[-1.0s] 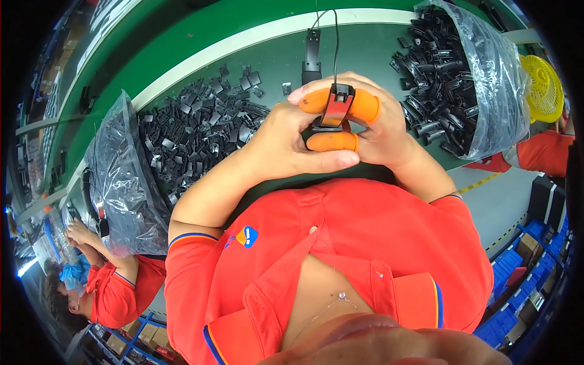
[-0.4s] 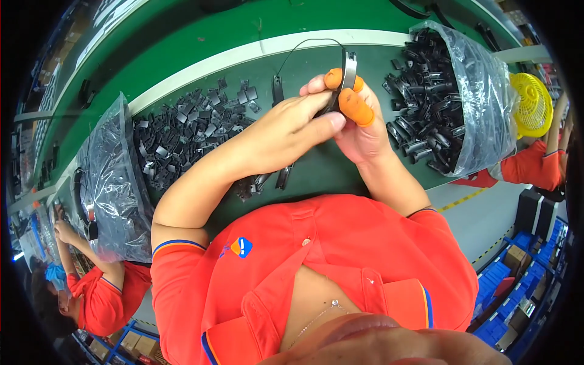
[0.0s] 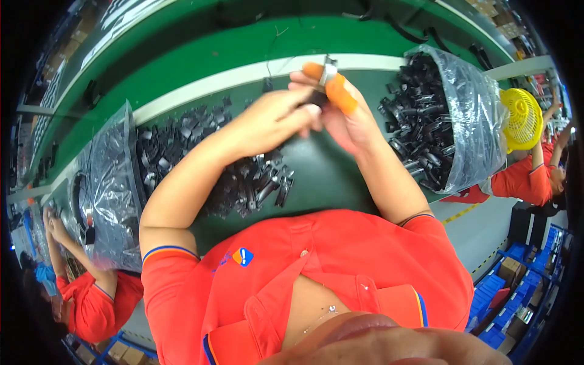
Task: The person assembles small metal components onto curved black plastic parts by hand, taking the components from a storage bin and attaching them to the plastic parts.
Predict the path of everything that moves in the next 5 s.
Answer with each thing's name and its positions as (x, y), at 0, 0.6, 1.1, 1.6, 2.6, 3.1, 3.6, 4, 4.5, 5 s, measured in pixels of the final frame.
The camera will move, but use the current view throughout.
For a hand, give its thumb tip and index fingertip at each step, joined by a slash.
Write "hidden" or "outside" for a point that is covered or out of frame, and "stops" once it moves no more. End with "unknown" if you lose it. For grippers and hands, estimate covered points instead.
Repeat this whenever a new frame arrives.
black headphone headband with metal slider and wire: (319, 91) (365, 8) hidden hidden hidden hidden hidden hidden hidden hidden
black headphone headband with metal slider and wire: hidden (219, 33) (260, 94) (248, 145) (221, 183) (169, 187) (141, 219) (139, 238) (167, 217) (219, 186)
bunch of curved black plastic parts: (412, 109) (412, 109) (412, 109) (410, 106) (335, 143) (307, 140) (307, 140) (307, 140) (285, 158) (286, 159)
left hand: (311, 104)/(315, 104) (225, 45)/(227, 26) (279, 115)/(278, 81) (264, 161)/(263, 123) (199, 174)/(238, 140) (139, 142)/(168, 139) (85, 165)/(85, 179) (81, 182)/(83, 197) (131, 151)/(148, 164) (187, 129)/(238, 124)
right hand: (334, 79)/(310, 72) (354, 18)/(354, 17) (405, 114)/(420, 100) (397, 59)/(416, 51) (326, 101)/(330, 76) (379, 75)/(387, 65) (266, 171)/(248, 150) (254, 201)/(231, 189) (290, 106)/(278, 91) (345, 88)/(346, 74)

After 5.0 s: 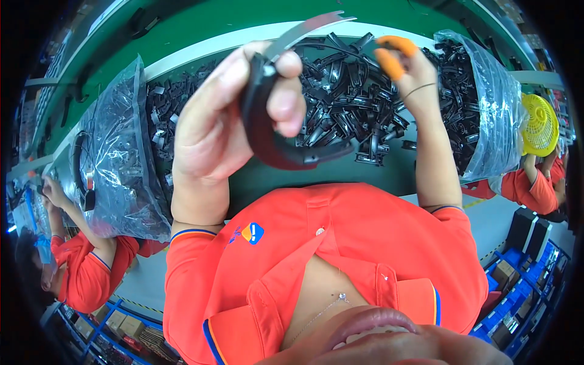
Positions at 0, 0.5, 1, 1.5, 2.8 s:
black headphone headband with metal slider and wire: (258, 128) (313, 109) (317, 115) (310, 113) (320, 99)
curved black plastic slider cover: hidden (404, 96) (365, 81) (358, 77) (354, 85)
left hand: (226, 57)/(294, 57) (302, 66)/(331, 71) (319, 67)/(342, 66) (312, 63)/(334, 72) (328, 82)/(332, 95)
right hand: (384, 56)/(385, 43) (431, 97)/(414, 79) (372, 91)/(362, 62) (405, 78)/(356, 78) (386, 81)/(347, 68)

